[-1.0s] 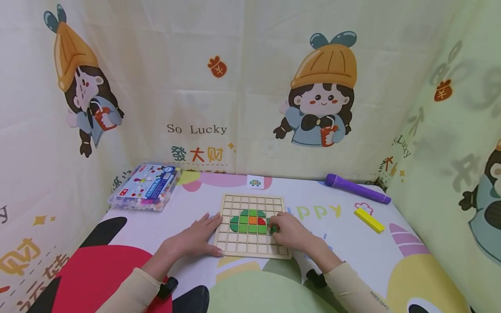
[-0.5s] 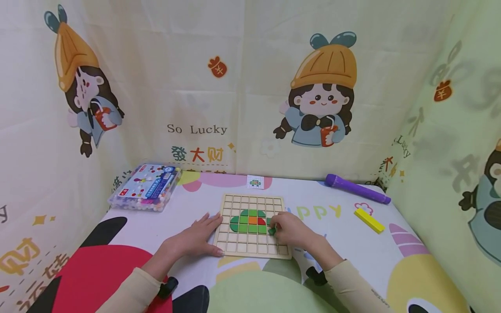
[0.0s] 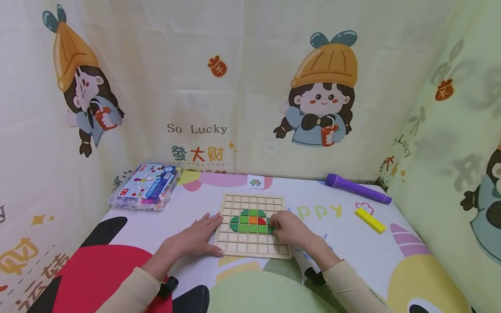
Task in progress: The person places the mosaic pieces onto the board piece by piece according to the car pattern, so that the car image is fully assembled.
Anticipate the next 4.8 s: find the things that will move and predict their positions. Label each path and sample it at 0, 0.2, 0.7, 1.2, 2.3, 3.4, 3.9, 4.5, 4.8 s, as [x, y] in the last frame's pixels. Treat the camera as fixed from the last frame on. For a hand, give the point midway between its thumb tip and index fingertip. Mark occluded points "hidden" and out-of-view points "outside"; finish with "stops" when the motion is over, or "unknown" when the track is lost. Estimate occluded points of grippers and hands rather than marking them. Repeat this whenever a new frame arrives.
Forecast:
blue semicircle mosaic piece: hidden hidden hidden [291, 238] [295, 242] [281, 241] [273, 241] stops
right hand: [273, 232] [274, 231] [288, 233] [292, 243] [294, 248] [279, 246] [271, 246] stops

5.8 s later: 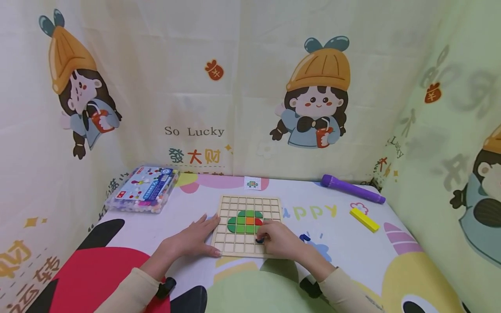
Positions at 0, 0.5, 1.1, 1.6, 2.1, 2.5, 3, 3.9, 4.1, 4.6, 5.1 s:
blue semicircle mosaic piece: [302, 237] [302, 241] [301, 245] [296, 241] [275, 235] [262, 235] stops
right hand: [262, 242] [290, 238] [302, 247] [295, 247] [275, 241] [263, 239] [259, 238] [292, 234] [299, 235] [299, 240] [301, 240]

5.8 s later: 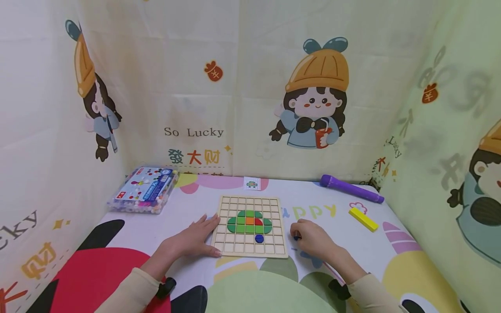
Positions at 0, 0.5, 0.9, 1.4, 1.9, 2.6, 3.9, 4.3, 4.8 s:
blue semicircle mosaic piece: [297, 237] [282, 235] [261, 238] [242, 238] stops
blue semicircle mosaic piece: [309, 238] [309, 238] [309, 238] [309, 238] [309, 238] [309, 238] [310, 240] [308, 241] [288, 236]
right hand: [296, 241] [282, 240] [261, 242] [241, 242] [239, 243] [268, 240] [309, 242] [307, 244] [289, 241]

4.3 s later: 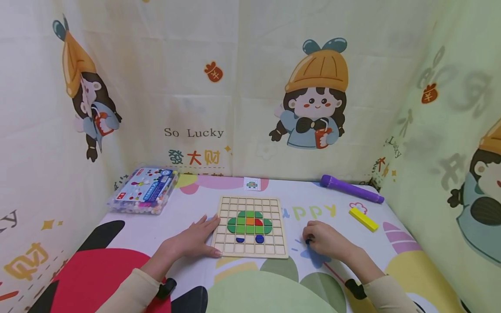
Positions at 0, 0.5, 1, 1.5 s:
blue semicircle mosaic piece: [308, 241] [288, 236] [256, 236] hidden
right hand: [307, 244] [289, 242] [257, 239] unknown

